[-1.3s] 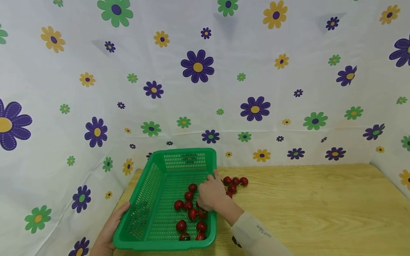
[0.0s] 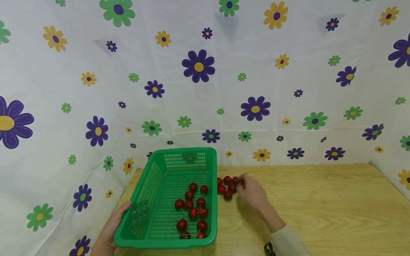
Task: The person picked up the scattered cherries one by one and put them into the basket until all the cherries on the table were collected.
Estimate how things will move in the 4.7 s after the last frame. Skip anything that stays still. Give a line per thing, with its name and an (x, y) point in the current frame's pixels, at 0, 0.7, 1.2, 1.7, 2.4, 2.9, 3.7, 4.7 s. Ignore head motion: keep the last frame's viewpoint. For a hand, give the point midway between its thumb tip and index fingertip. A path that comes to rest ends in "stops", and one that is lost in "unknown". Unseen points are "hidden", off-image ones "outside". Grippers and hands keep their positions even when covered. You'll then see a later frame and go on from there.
red cherry: (235, 180) (235, 180) (235, 181) (236, 163) (217, 185) (203, 199) stops
red cherry: (242, 182) (242, 182) (242, 182) (242, 182) (242, 182) (238, 179) (245, 175) (200, 201)
right hand: (230, 180) (229, 184) (233, 188) (227, 167) (189, 201) (228, 181) (239, 180) (195, 189)

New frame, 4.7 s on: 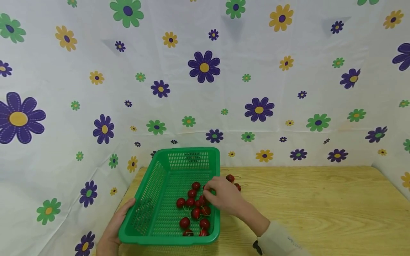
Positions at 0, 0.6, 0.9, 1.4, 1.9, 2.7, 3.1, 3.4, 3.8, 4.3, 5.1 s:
red cherry: (204, 200) (205, 207) (206, 210) stops
red cherry: (238, 187) (238, 187) (238, 187) (238, 187) (236, 186) (191, 186) (193, 224) stops
right hand: (199, 188) (197, 196) (205, 180) (237, 179) (238, 186) (197, 184) (191, 203) (189, 201) (207, 179) (233, 177) (231, 179)

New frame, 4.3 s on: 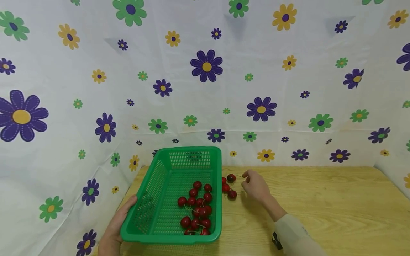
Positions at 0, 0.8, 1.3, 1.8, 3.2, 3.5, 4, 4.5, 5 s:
dark red cherry: (231, 178) (231, 178) (230, 177) (230, 177) (157, 220) stops
right hand: (234, 176) (232, 179) (229, 176) (225, 172) (188, 201) (189, 191) (221, 182) (222, 189) (224, 185)

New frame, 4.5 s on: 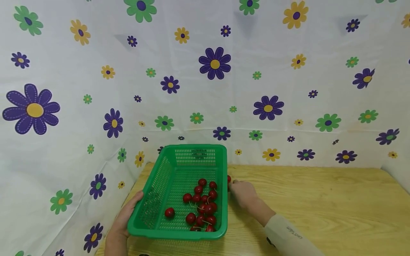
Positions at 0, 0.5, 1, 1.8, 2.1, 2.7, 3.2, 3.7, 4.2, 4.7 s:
bright red cherry: (229, 187) (231, 181) (200, 192) stops
red cherry: (229, 178) (229, 178) (229, 178) (229, 178) (230, 178) (230, 176) (210, 163) (172, 184) stops
right hand: (227, 187) (229, 183) (210, 171) (227, 175) (229, 178) (227, 177) (212, 161) (235, 176) (236, 183) (238, 183)

